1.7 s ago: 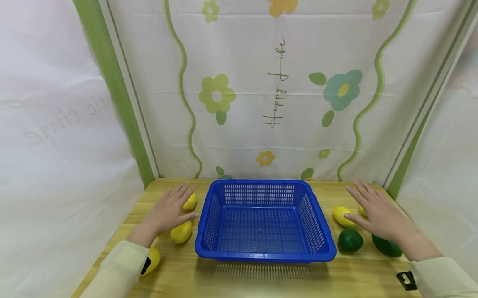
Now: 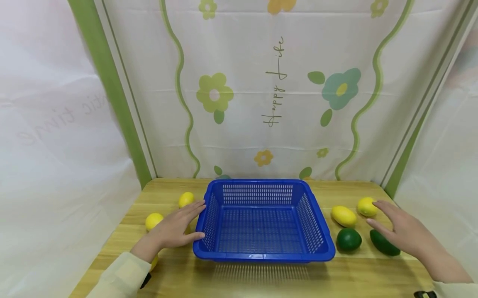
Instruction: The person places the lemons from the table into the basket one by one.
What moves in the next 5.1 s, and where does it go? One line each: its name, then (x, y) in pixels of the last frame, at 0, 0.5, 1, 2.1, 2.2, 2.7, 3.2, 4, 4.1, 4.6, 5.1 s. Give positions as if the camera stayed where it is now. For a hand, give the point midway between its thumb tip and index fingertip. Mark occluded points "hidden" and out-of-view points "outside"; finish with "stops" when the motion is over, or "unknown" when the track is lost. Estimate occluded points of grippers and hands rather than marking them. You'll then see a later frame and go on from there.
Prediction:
dark green lemon: (385, 243) (385, 243) (385, 243) (383, 241) (383, 241) (383, 241) (384, 241) (382, 228) (382, 226) (380, 219) (375, 213)
right hand: (374, 214) (378, 224) (379, 230) (373, 235) (374, 236) (377, 239) (377, 240) (377, 228) (377, 226) (375, 217) (372, 211)

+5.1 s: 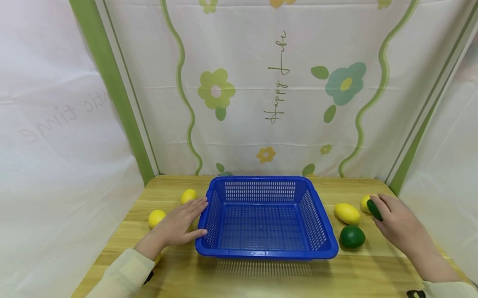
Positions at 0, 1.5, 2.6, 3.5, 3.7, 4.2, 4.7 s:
dark green lemon: (379, 211) (360, 200) (331, 199) (303, 211) (300, 213) (295, 215) (295, 220)
right hand: (376, 209) (356, 199) (326, 199) (298, 214) (294, 215) (286, 217) (288, 224)

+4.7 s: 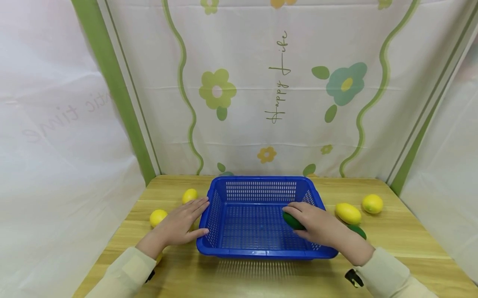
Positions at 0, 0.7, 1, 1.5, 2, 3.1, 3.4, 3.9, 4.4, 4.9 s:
dark green lemon: (296, 219) (296, 226) (296, 228) (297, 228) (291, 227) (289, 241) stops
right hand: (289, 223) (290, 230) (290, 231) (290, 232) (291, 229) (311, 212) (323, 208) (341, 207) (352, 213) (351, 227)

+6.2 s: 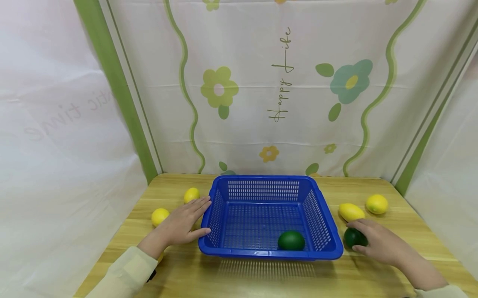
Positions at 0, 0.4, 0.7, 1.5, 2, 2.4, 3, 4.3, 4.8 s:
dark green lemon: (356, 238) (355, 237) (355, 236) (354, 236) (355, 236) (353, 231) (353, 212) (342, 194) (333, 192)
right hand: (351, 242) (351, 241) (351, 241) (352, 238) (352, 240) (350, 234) (352, 215) (341, 198) (331, 197)

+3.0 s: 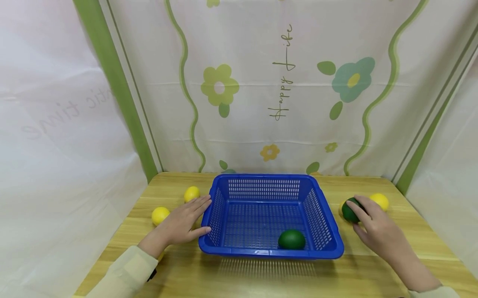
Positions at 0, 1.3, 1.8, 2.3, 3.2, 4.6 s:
dark green lemon: (354, 211) (343, 193) (334, 191) (323, 191) (304, 197) (298, 210)
right hand: (353, 215) (342, 197) (332, 196) (319, 195) (299, 201) (294, 215)

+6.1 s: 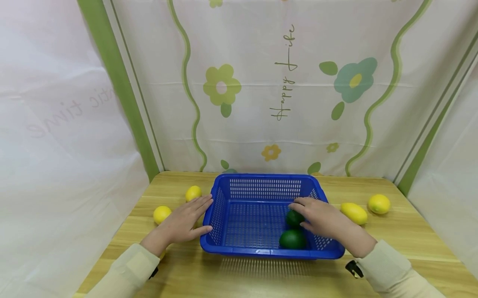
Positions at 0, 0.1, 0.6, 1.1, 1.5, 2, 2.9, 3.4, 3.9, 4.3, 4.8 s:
dark green lemon: (297, 217) (289, 214) (270, 201) stops
right hand: (296, 218) (297, 217) (300, 216) (305, 210) (313, 203) (332, 192) (351, 196) (349, 204) (348, 209) stops

